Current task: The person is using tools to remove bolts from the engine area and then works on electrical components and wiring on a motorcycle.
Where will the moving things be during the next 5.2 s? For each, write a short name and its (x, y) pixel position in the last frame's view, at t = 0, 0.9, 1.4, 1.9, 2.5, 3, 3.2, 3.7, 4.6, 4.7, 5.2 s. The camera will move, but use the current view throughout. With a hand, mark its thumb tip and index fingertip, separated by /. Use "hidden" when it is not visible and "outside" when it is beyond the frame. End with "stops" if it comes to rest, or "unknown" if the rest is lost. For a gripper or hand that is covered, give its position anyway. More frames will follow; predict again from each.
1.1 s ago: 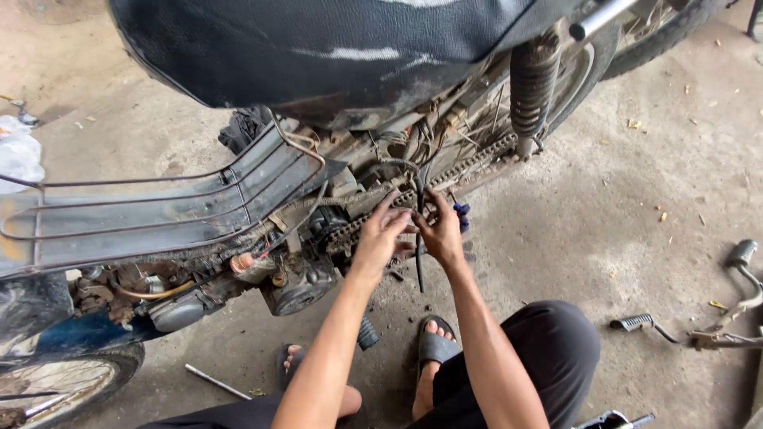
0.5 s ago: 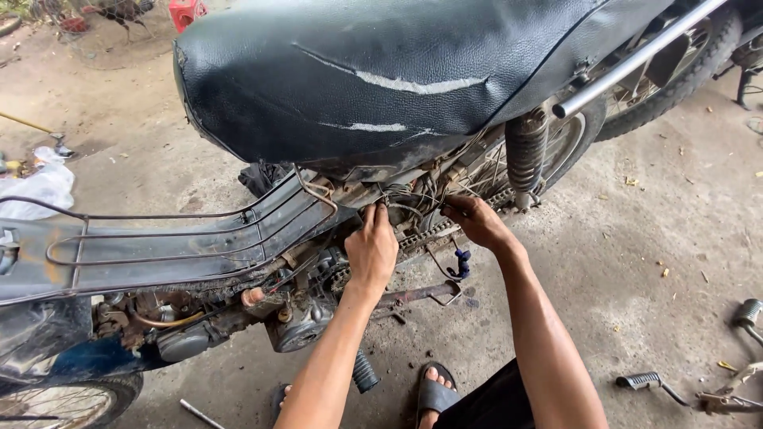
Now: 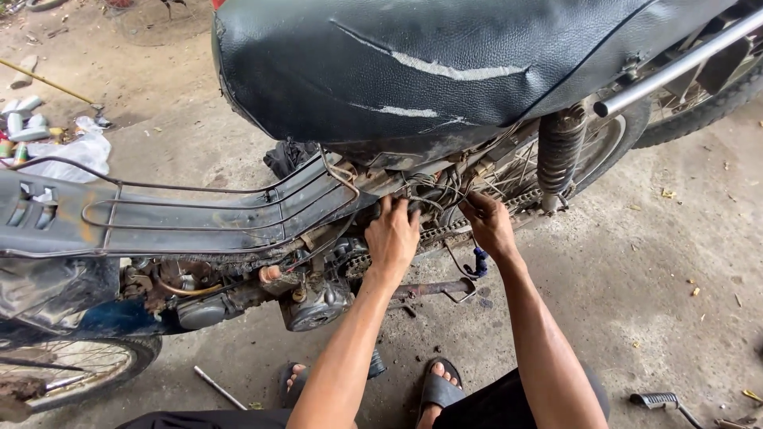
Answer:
black rubber hose: (432, 205) (413, 205) (377, 206) (361, 210) (400, 218) (404, 227) (424, 240) (439, 243) (463, 225) stops
left hand: (410, 211)/(403, 203) (372, 244)/(369, 232) (385, 225)/(380, 203) (354, 240)/(348, 219) (401, 248)/(394, 229) (408, 252)/(402, 229) (416, 289)/(413, 261) (402, 301)/(399, 275) (384, 256)/(389, 235) (392, 255)/(398, 237) (401, 253)/(404, 238)
right hand: (459, 207)/(457, 196) (385, 203)/(384, 215) (360, 292)/(357, 287) (447, 212)/(452, 210) (432, 206)/(438, 193) (403, 209)/(401, 188) (412, 212)/(419, 193) (428, 219)/(438, 206) (414, 173)/(423, 180) (414, 171)/(420, 180) (426, 180)/(435, 176)

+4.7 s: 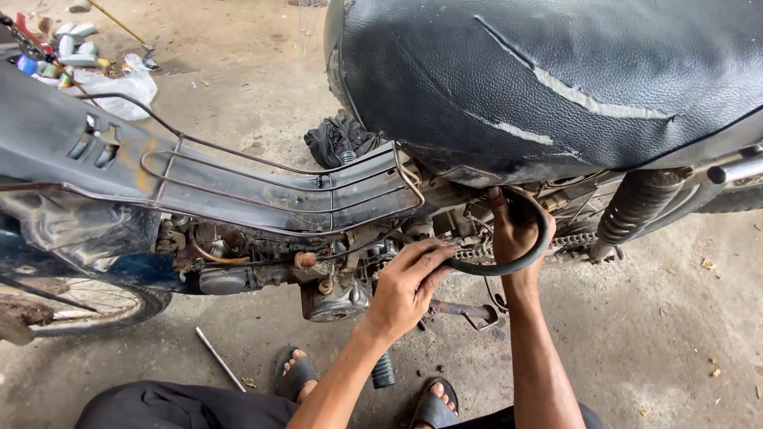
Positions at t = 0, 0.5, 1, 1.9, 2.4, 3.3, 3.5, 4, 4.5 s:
black rubber hose: (536, 250) (529, 249) (518, 237) (532, 255) (525, 261) (546, 238) (544, 248) (459, 246) (456, 242)
left hand: (445, 267)/(456, 250) (456, 267)/(462, 253) (455, 268)/(454, 256) (440, 275)/(441, 256) (437, 241)/(440, 225) (401, 247)/(403, 242) stops
right hand: (487, 185)/(489, 195) (497, 197)/(507, 194) (510, 209)/(523, 208) (520, 215)/(525, 209) (533, 228)/(540, 227) (582, 285)/(595, 253) (562, 290)/(566, 256) (436, 249)/(439, 239) (440, 246)/(441, 238)

